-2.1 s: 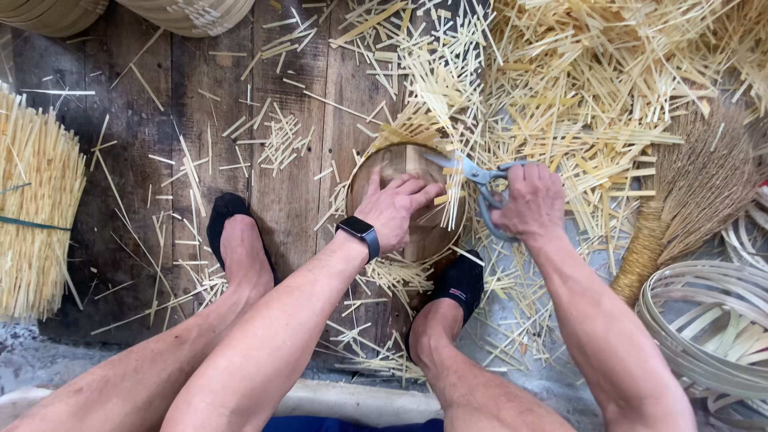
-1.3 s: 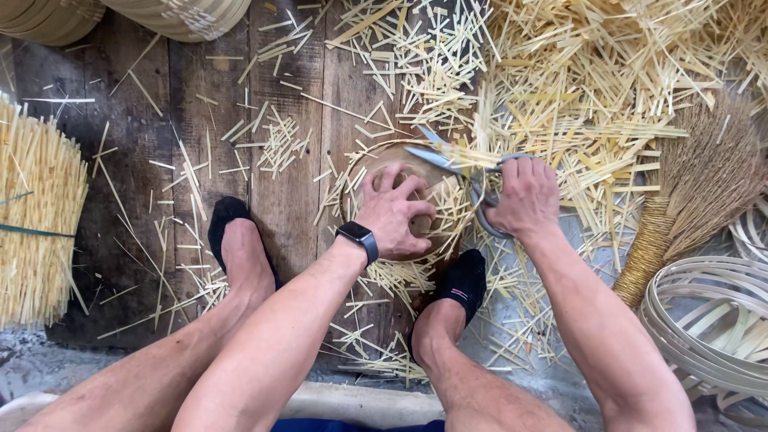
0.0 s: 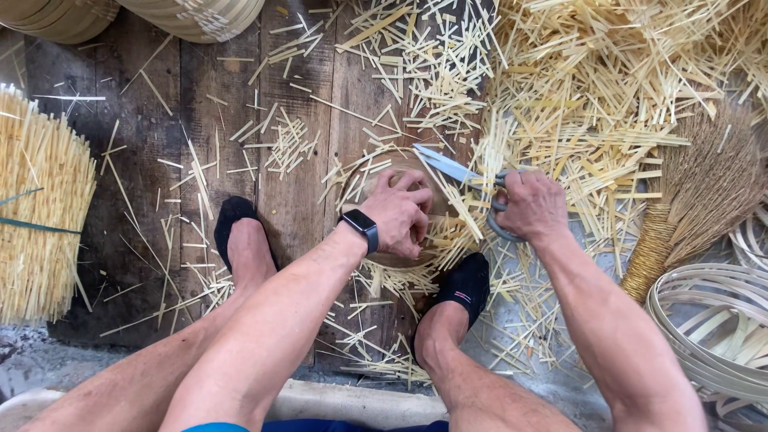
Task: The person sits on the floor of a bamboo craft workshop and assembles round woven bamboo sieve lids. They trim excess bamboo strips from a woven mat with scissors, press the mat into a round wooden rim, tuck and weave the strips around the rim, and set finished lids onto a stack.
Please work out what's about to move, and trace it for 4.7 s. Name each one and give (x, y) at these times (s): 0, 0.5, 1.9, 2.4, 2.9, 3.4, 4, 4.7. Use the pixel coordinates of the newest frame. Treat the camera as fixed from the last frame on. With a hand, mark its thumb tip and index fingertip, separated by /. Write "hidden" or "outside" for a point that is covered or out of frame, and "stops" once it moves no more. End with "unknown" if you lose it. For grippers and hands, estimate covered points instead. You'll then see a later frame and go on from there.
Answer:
grey metal scissors: (482, 185) (492, 197) (615, 220) stops
round wooden mold with handle: (400, 206) (405, 211) (461, 244) (472, 256) (462, 249) (472, 253) (540, 308) (595, 282)
round woven bamboo lid: (401, 209) (404, 213) (437, 233) (438, 236) (437, 231) (447, 221) (467, 215) (403, 194)
left hand: (408, 252)/(411, 243) (408, 249)/(409, 242) (450, 161)/(442, 162) (442, 166)/(429, 162) (393, 198)/(387, 198) (402, 235)/(407, 236) (414, 251)/(413, 221) (344, 174)/(366, 174)
right hand: (505, 196)/(512, 189) (513, 207)/(518, 208) (486, 219)/(492, 211) (487, 227)/(496, 223) (493, 237)/(493, 236) (491, 253)/(484, 261) (471, 279)/(527, 223) (548, 278)/(563, 207)

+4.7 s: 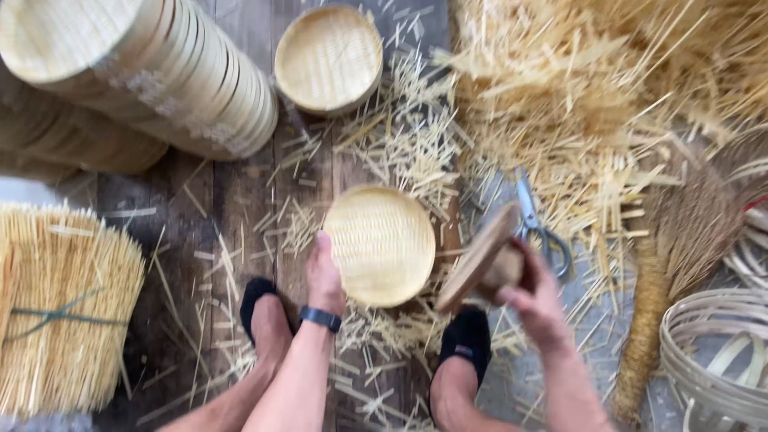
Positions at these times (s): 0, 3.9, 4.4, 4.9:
round wooden mold with handle: (484, 258) (541, 249) stops
left hand: (326, 233)/(346, 233) outside/(304, 410) (172, 333)/(168, 300) unknown

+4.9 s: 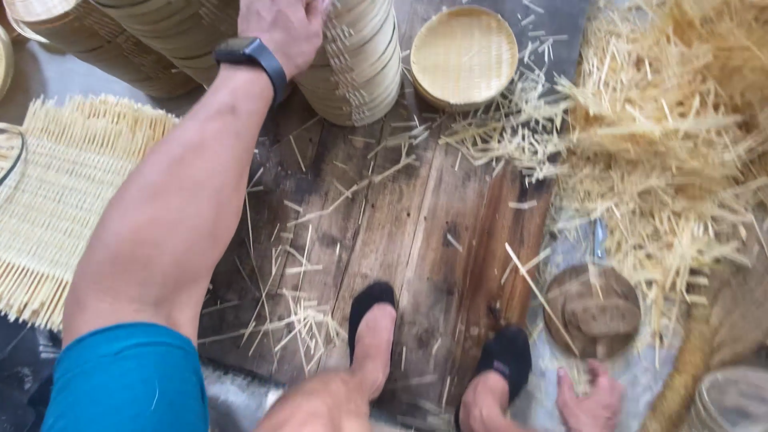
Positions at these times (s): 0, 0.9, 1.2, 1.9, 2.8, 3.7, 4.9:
round wooden mold with handle: (592, 312) (567, 326) (568, 329) (471, 254) (475, 270) hidden hidden
round woven bamboo lid: hidden (455, 74) (430, 82) (422, 70) stops
right hand: (558, 392)/(607, 388) (544, 346)/(577, 317) (544, 345)/(579, 324) (509, 270)/(504, 260) (542, 307)/(534, 306) (484, 246)/(501, 236) (485, 224)/(498, 233)

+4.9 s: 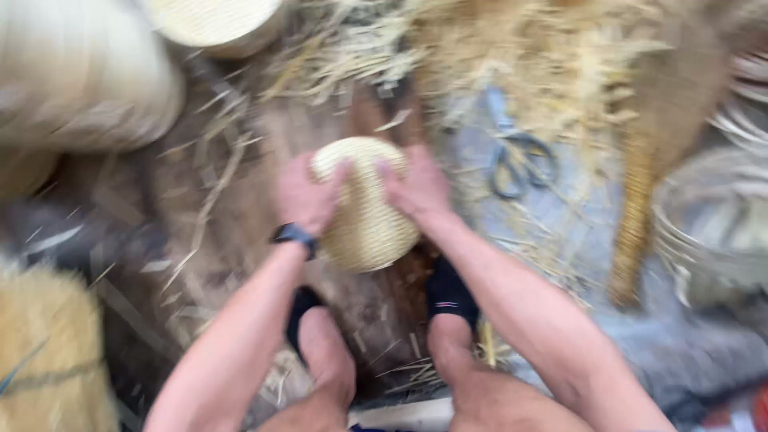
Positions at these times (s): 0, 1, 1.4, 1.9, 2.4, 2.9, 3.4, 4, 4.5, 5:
round woven bamboo lid: (364, 204) (345, 239) stops
thin bamboo hoop: hidden hidden hidden outside outside (500, 228) (437, 226) (351, 190) (363, 191) (371, 190)
left hand: (346, 162)/(314, 155) (212, 185)/(199, 174) unknown
right hand: (381, 158)/(406, 152) outside outside outside outside (697, 165)/(639, 213) (567, 187)/(507, 200) (428, 155)/(424, 147) (426, 175)/(427, 165) (431, 171)/(435, 159)

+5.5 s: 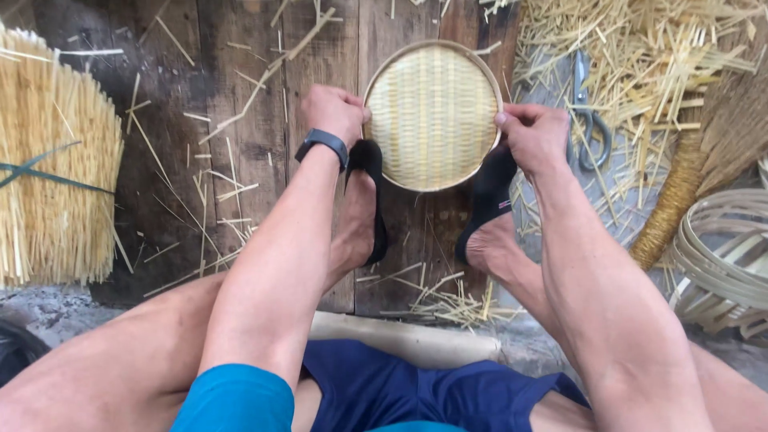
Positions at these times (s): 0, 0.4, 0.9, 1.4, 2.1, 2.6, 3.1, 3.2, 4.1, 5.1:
round wooden mold with handle: hidden hidden hidden hidden (447, 84) (458, 142) (458, 142) (458, 142) (458, 142) (431, 151)
round woven bamboo lid: (432, 116) (432, 116) (423, 129) (425, 136) (448, 84) (458, 142) (458, 142) (458, 142) (458, 142) (431, 151)
thin bamboo hoop: (432, 115) (415, 117) (422, 133) (424, 138) (446, 87) (458, 142) (458, 142) (458, 142) (458, 142) (431, 151)
thin bamboo hoop: hidden hidden hidden hidden (446, 81) (449, 101) (502, 155) (511, 160) hidden hidden
left hand: (365, 111)/(361, 105) (395, 56)/(383, 28) (419, 60)/(415, 59) (428, 52)/(416, 64) (386, 70)/(379, 43) (391, 60)/(397, 45) (418, 104)/(445, 80) (422, 108)/(447, 84) (396, 90)/(372, 65) (423, 78)/(414, 89)
right hand: (498, 117)/(501, 110) (431, 140)/(457, 87) (394, 181)/(402, 133) (485, 71)/(475, 93) (509, 102)/(505, 88) (522, 99)/(558, 46) (585, 137)/(604, 85) (609, 144)/(629, 93) outside (494, 149)/(495, 145)

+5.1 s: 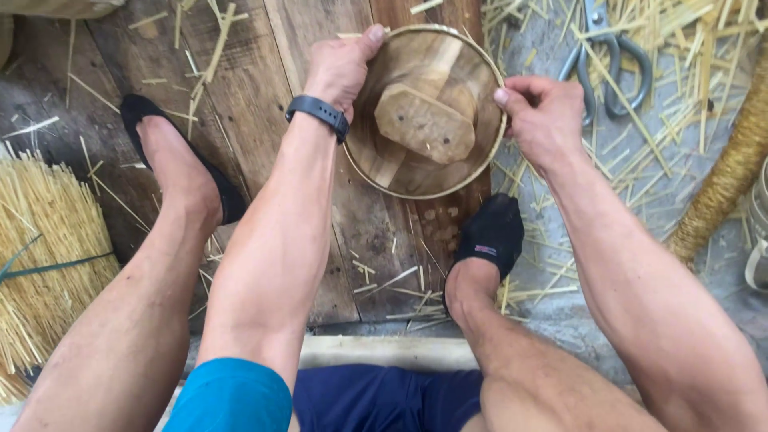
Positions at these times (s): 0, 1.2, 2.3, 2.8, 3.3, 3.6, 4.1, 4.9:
round wooden mold with handle: (424, 113) (425, 94) (597, 52) (574, 124) (618, 115) (633, 116) (584, 52) (407, 115)
round woven bamboo lid: (424, 113) (425, 94) (394, 146) (349, 133) outside outside hidden hidden
thin bamboo hoop: (424, 113) (425, 94) (394, 146) (349, 133) outside outside hidden hidden
left hand: (381, 28)/(381, 42) (350, 130)/(351, 128) (308, 160)/(330, 162) (427, 166)/(395, 128) outside outside outside outside
right hand: (498, 93)/(501, 86) (494, 125)/(493, 123) (617, 55)/(633, 65) (561, 129)/(640, 115) (601, 119)/(688, 113) (618, 122)/(698, 117) (613, 76)/(594, 44) (439, 143)/(441, 107)

